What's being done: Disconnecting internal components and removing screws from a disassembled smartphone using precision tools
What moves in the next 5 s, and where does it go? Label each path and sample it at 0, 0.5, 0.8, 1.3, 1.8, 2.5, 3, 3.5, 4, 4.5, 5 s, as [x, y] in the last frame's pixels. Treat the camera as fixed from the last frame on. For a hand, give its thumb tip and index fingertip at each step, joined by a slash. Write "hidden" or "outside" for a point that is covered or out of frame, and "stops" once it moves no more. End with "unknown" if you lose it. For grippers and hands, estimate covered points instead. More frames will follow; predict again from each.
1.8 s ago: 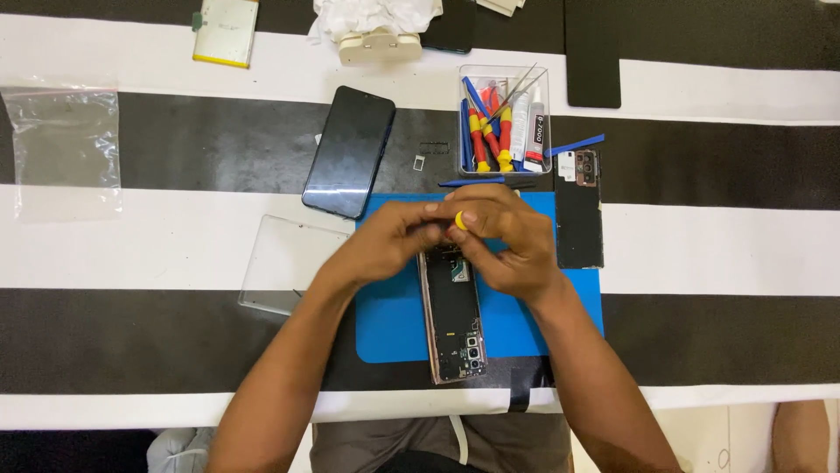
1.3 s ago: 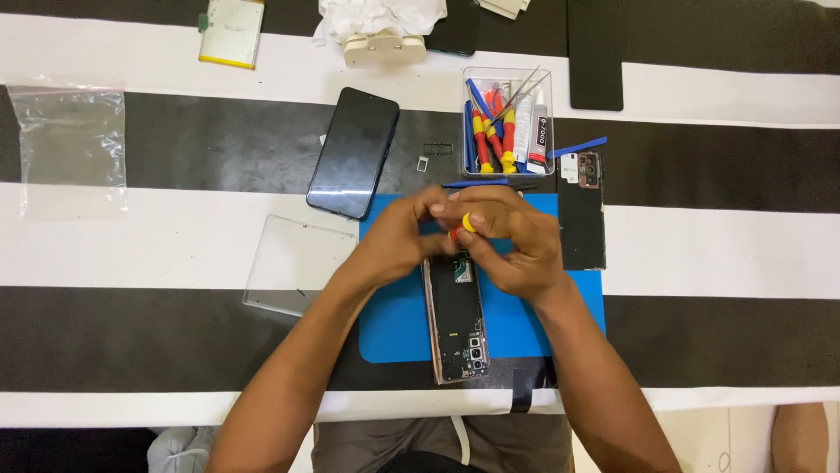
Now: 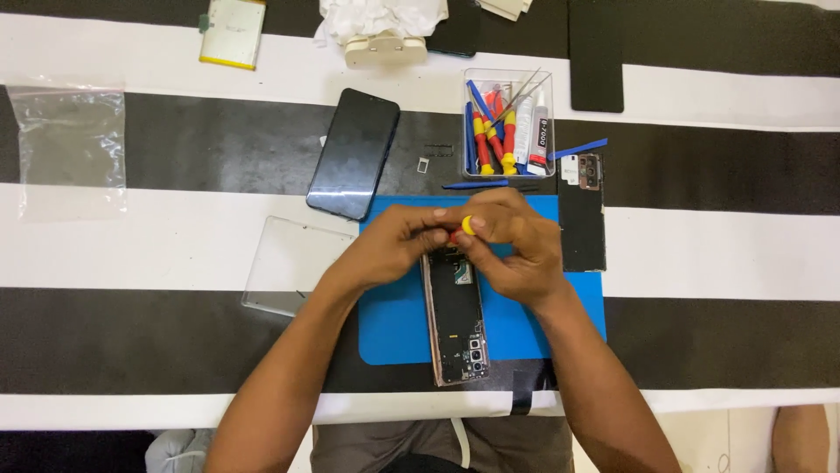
red and yellow screwdriver: [462, 231] [462, 231] [473, 231] [456, 239] [450, 241] [442, 251] stops
left hand: [449, 240]/[461, 237] [463, 248]/[453, 228] [462, 243]/[461, 220] [450, 251]/[448, 240] [439, 239]/[451, 242] [458, 274]/[446, 256] [442, 264]/[457, 226] [426, 240]/[446, 221] [447, 255]/[463, 240] [446, 275]/[447, 240] [436, 250]/[447, 241]
right hand: [453, 233]/[461, 226] [448, 232]/[458, 220] [471, 231]/[485, 222] [450, 237]/[462, 228] [443, 242]/[449, 233] [440, 256]/[436, 250] [447, 244]/[440, 238] [443, 247]/[439, 238] [439, 252]/[437, 244] [438, 251]/[436, 245] [444, 247]/[443, 241]

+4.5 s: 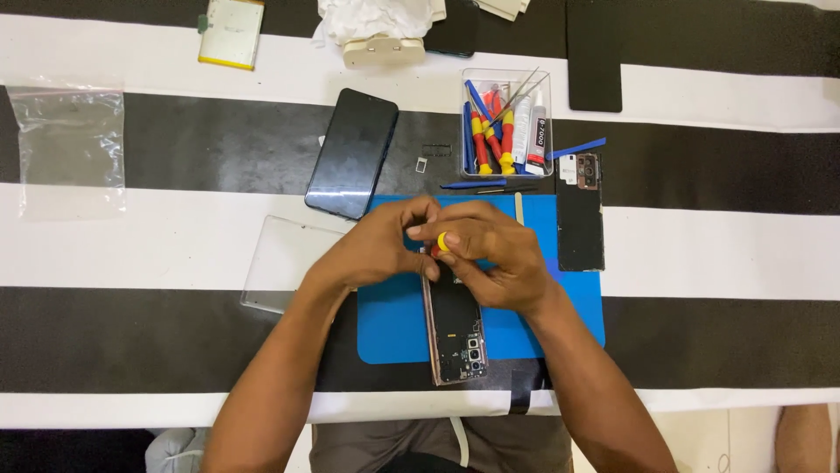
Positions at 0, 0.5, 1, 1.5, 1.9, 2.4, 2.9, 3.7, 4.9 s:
red and yellow screwdriver: [438, 248] [443, 245] [444, 246] [474, 241] [471, 238] [466, 242] [465, 239] [466, 241] [482, 232]
left hand: [445, 275]/[446, 241] [435, 250]/[446, 241] [454, 273]/[442, 240] [463, 253]/[473, 238] [458, 245]/[469, 235] [456, 243]/[474, 240] [464, 251]/[466, 249] [469, 264]/[446, 238] [374, 66]/outside
right hand: [436, 251]/[434, 245] [442, 247]/[441, 241] [437, 250]/[444, 239] [473, 238]/[481, 230] [468, 236]/[477, 231] [460, 239]/[465, 235] [456, 242]/[462, 236] [464, 239]/[468, 233] [474, 239]/[485, 215]

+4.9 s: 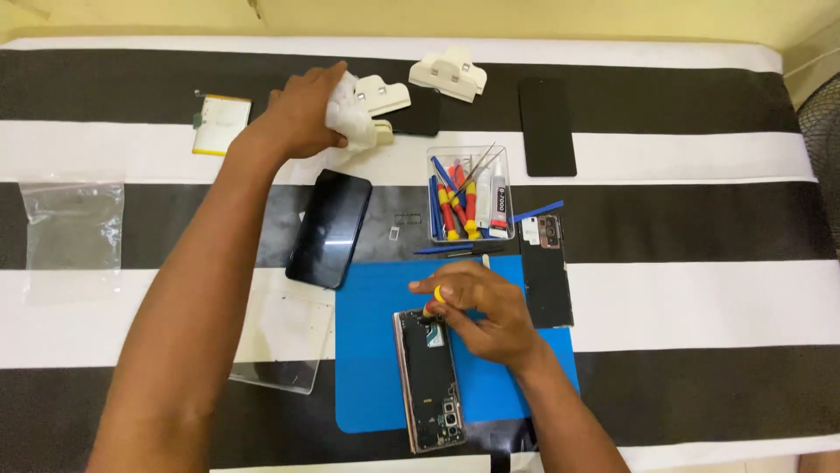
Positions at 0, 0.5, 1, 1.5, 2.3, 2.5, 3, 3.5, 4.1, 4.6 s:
red and yellow screwdriver: [434, 304] [432, 298] [427, 304] [434, 304] [426, 318] [414, 323] [414, 317] [423, 309] stops
crumpled white tissue: [349, 110] [261, 82] [57, 365] [61, 337] [56, 368] stops
left hand: [345, 146]/[344, 67] [242, 90]/[239, 72] [34, 380]/[31, 380] [100, 359]/[85, 325] [205, 349]/[172, 307] [379, 330]/[399, 300] [411, 315]/[420, 315] [448, 345]/[454, 294] [430, 310]/[429, 300] [427, 314]/[437, 300]
right hand: [431, 308]/[433, 290] [430, 302]/[435, 279] [428, 308]/[430, 290] [439, 305]/[439, 288] [416, 327]/[432, 319] [404, 325]/[406, 324] [403, 327]/[405, 326] [419, 311]/[420, 309] stops

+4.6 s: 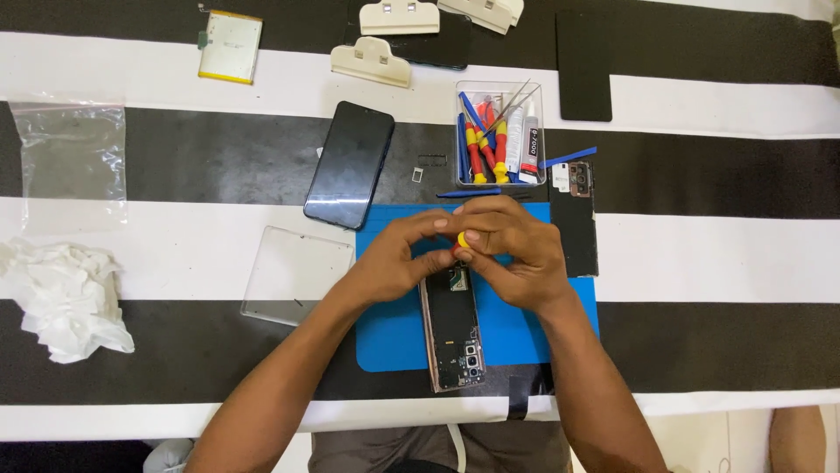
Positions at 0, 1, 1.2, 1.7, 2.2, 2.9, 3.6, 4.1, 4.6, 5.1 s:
red and yellow screwdriver: [459, 247] [417, 208] [416, 206] [435, 224] stops
metal tweezers: hidden [510, 223] [533, 228] [520, 248] [518, 254] [518, 242] [519, 232] [516, 240] [515, 237] [515, 232]
left hand: [462, 255]/[472, 242] [423, 221]/[438, 207] [427, 222]/[436, 210] [447, 245]/[450, 230] stops
right hand: [451, 250]/[457, 242] [517, 251]/[523, 220] [514, 233]/[508, 224] [498, 253]/[498, 245] [492, 254]/[494, 248] [498, 246]/[497, 241] [501, 239]/[502, 230] [496, 247]/[497, 235] [497, 242]/[500, 235] [497, 240]/[501, 231]

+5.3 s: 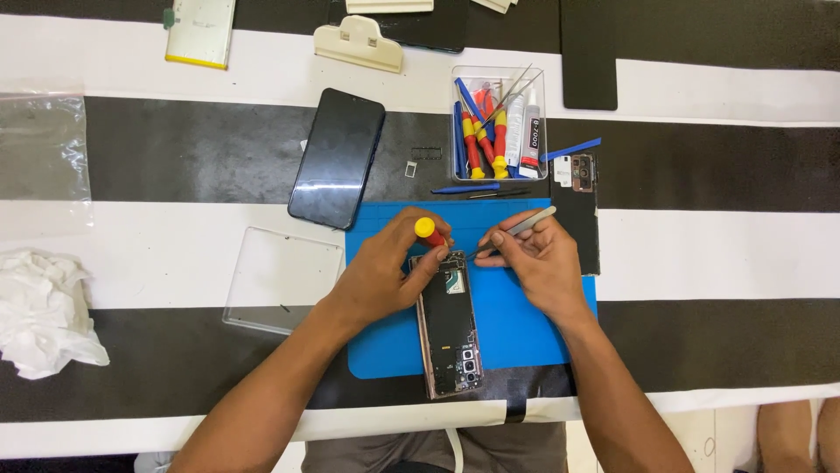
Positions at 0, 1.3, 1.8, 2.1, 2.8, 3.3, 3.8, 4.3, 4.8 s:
red and yellow screwdriver: [433, 236] [398, 221] [382, 202] [389, 210] [386, 280] stops
metal tweezers: [514, 230] [546, 220] [527, 210] [537, 210] [554, 210] [579, 204] [611, 201] [635, 201] [601, 214]
clear plastic lid: [282, 281] [282, 281] [282, 281] [282, 281] [285, 285] [300, 266] [456, 280] [526, 269] [525, 272]
left hand: [443, 252]/[448, 230] [413, 228]/[415, 194] [396, 213]/[386, 174] [399, 207]/[373, 156] [345, 311]/[322, 299] [328, 314]/[317, 315] [445, 346]/[445, 338] [500, 315]/[512, 299] [463, 329]/[455, 269]
right hand: [498, 237]/[502, 227] [526, 220]/[531, 213] [507, 211]/[513, 205] [520, 208]/[524, 203] [533, 207]/[536, 201] [561, 200]/[563, 192] [599, 193]/[604, 188] [629, 192]/[633, 189] [584, 209]/[587, 204]

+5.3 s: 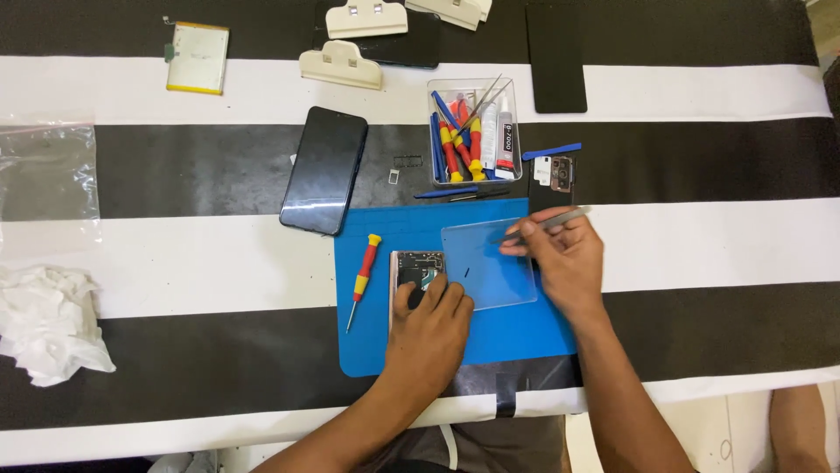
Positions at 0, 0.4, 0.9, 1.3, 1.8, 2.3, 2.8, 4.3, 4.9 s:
metal tweezers: [545, 225] [529, 227] [525, 232] [544, 235] [552, 229] [466, 237] [470, 240] [465, 220] [457, 255]
left hand: [457, 311]/[462, 309] [456, 304]/[456, 288] [451, 250]/[455, 239] [475, 249]/[473, 249] [438, 232]/[442, 225] [396, 237]/[398, 233] [400, 230]/[403, 229] stops
right hand: [523, 225]/[528, 222] [509, 233]/[515, 221] [507, 239]/[511, 225] [521, 240]/[529, 227] [525, 234]/[535, 225] [442, 243]/[445, 231] [446, 246]/[451, 236] [447, 230]/[451, 217] [439, 270]/[442, 252]

